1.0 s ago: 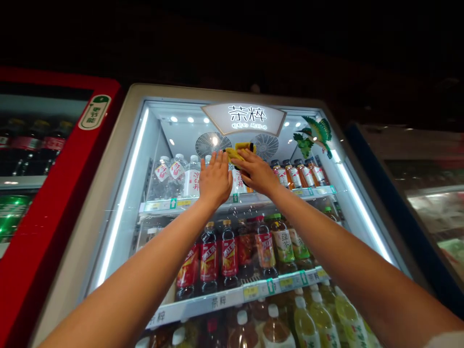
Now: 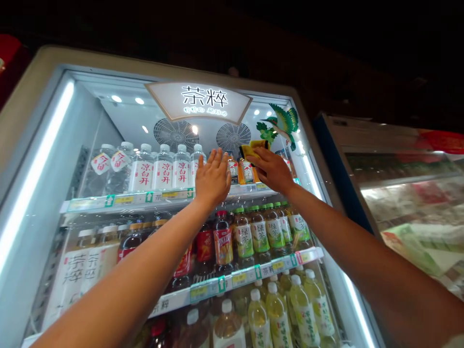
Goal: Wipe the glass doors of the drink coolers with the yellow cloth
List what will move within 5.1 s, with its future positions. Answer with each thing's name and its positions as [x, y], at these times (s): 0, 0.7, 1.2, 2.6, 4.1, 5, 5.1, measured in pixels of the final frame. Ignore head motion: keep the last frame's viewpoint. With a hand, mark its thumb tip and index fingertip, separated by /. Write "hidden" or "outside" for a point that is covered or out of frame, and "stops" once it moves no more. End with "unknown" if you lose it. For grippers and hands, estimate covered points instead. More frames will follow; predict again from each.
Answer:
yellow cloth with black trim: [254, 150] [285, 139] [299, 135] [314, 150] [288, 160] [255, 191] [258, 179]
left hand: [230, 171]/[230, 154] [258, 172]/[260, 154] [288, 166]/[286, 149] [300, 182]/[294, 162] [256, 196]/[252, 173] [231, 208]/[227, 183] [229, 209]/[224, 183]
right hand: [258, 166]/[246, 157] [281, 153]/[274, 141] [295, 149]/[287, 138] [309, 164]/[301, 154] [282, 175]/[274, 162] [257, 209]/[242, 197] [257, 198]/[246, 184]

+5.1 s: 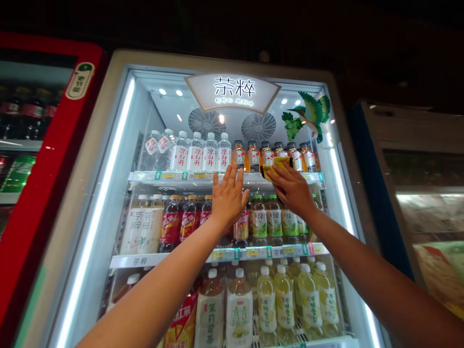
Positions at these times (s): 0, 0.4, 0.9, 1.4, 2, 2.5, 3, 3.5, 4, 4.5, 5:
yellow cloth with black trim: [276, 167] [255, 177] [236, 183] [220, 173] [208, 163] [188, 161] [161, 165] [131, 164] [106, 168] [84, 186] [83, 210]
left hand: [246, 191]/[244, 168] [229, 198]/[225, 176] [207, 202]/[203, 179] [194, 203]/[189, 182] [177, 204]/[168, 182] [157, 211]/[145, 183] [134, 220]/[128, 194] [110, 232]/[114, 209] [97, 251]/[103, 227] [85, 275]/[95, 248] [75, 285]/[82, 258]
right hand: [273, 184]/[264, 171] [253, 191]/[242, 179] [234, 200]/[224, 187] [217, 191]/[206, 179] [202, 182]/[191, 166] [183, 180]/[175, 165] [155, 183]/[149, 169] [125, 183]/[115, 170] [106, 188]/[92, 179] [84, 204]/[70, 202] [88, 227]/[69, 224]

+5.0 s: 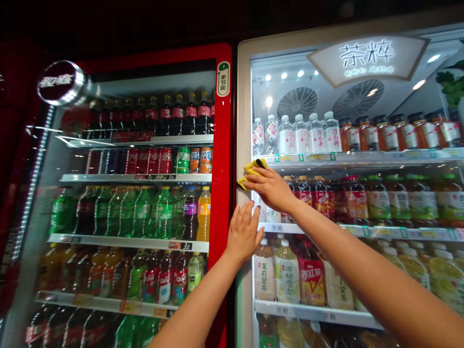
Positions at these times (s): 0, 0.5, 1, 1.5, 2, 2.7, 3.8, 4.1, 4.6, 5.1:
yellow cloth with black trim: [251, 174] [256, 180] [289, 185] [320, 185] [340, 183] [396, 164] [452, 169] outside outside outside
left hand: [261, 226]/[259, 208] [263, 227]/[259, 209] [278, 218]/[274, 197] [301, 209]/[296, 187] [317, 208]/[312, 185] [344, 203]/[346, 180] [417, 207]/[425, 183] [438, 212]/[444, 188] outside outside
right hand: [257, 187]/[244, 184] [257, 193]/[246, 190] [291, 203]/[277, 193] [323, 203]/[308, 192] [341, 200]/[324, 188] [388, 182]/[375, 166] [447, 189]/[431, 172] outside outside outside

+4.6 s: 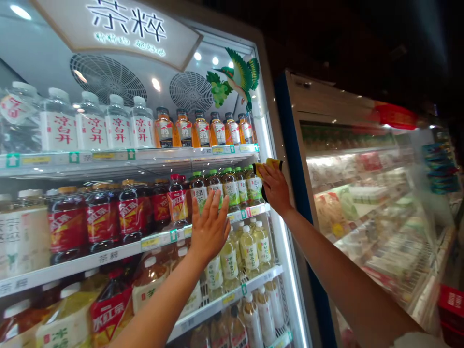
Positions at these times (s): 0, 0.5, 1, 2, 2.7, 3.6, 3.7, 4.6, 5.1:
yellow cloth with black trim: [268, 168] [274, 169] [281, 179] [265, 205] [251, 211] [198, 238] [201, 225] [159, 244] [135, 249]
left hand: [229, 219]/[230, 196] [244, 220]/[246, 199] [252, 224]/[253, 203] [241, 237]/[238, 215] [207, 260]/[199, 233] [159, 272]/[155, 245] [154, 275]/[148, 247] [99, 302]/[73, 277] [57, 325]/[22, 301]
right hand: [263, 180]/[255, 168] [272, 182]/[264, 170] [278, 194]/[272, 180] [262, 221]/[256, 205] [247, 226]/[242, 211] [197, 259]/[180, 243] [196, 246]/[182, 228] [156, 265]/[137, 247] [131, 275]/[105, 255]

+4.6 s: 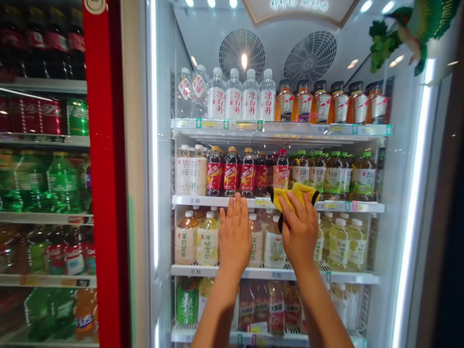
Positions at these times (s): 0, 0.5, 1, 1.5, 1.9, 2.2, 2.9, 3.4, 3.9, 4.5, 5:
yellow cloth with black trim: [294, 196] [277, 194] [265, 198] [248, 200] [218, 207] [209, 166] [183, 200] [165, 190] [156, 175] [151, 209] [151, 224]
left hand: [247, 221]/[245, 199] [228, 223]/[223, 202] [215, 226]/[209, 204] [201, 232]/[194, 210] [188, 234]/[179, 213] [184, 234]/[173, 212] [164, 237]/[151, 215] [158, 245]/[146, 223] [151, 253]/[139, 231] [149, 269]/[143, 245] [140, 271]/[140, 246]
right hand: [287, 212]/[279, 193] [269, 211]/[258, 191] [258, 215]/[247, 194] [241, 216]/[233, 199] [217, 226]/[203, 209] [203, 189]/[193, 170] [185, 218]/[166, 204] [161, 205]/[148, 197] [153, 194]/[140, 188] [151, 226]/[138, 220] [150, 238]/[136, 232]

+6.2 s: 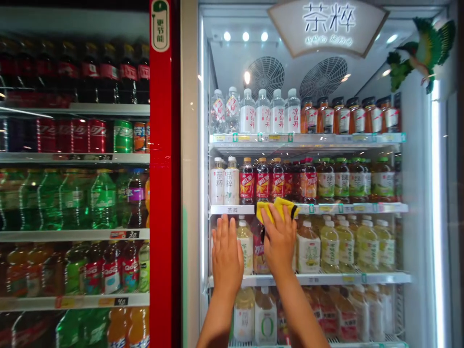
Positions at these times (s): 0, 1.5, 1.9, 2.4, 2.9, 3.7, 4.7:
yellow cloth with black trim: [277, 212] [334, 210] [372, 190] [395, 197] [428, 200] [452, 199] [457, 226]
left hand: [235, 241]/[232, 221] [304, 232]/[311, 211] [319, 231]/[327, 210] [348, 233]/[361, 211] [369, 236]/[386, 215] [390, 236]/[411, 216] [399, 249]/[417, 228]
right hand: [272, 233]/[262, 210] [332, 227]/[323, 211] [363, 206]/[359, 189] [387, 212]/[381, 195] [418, 214]/[415, 197] [444, 214]/[438, 197] [454, 241]/[456, 223]

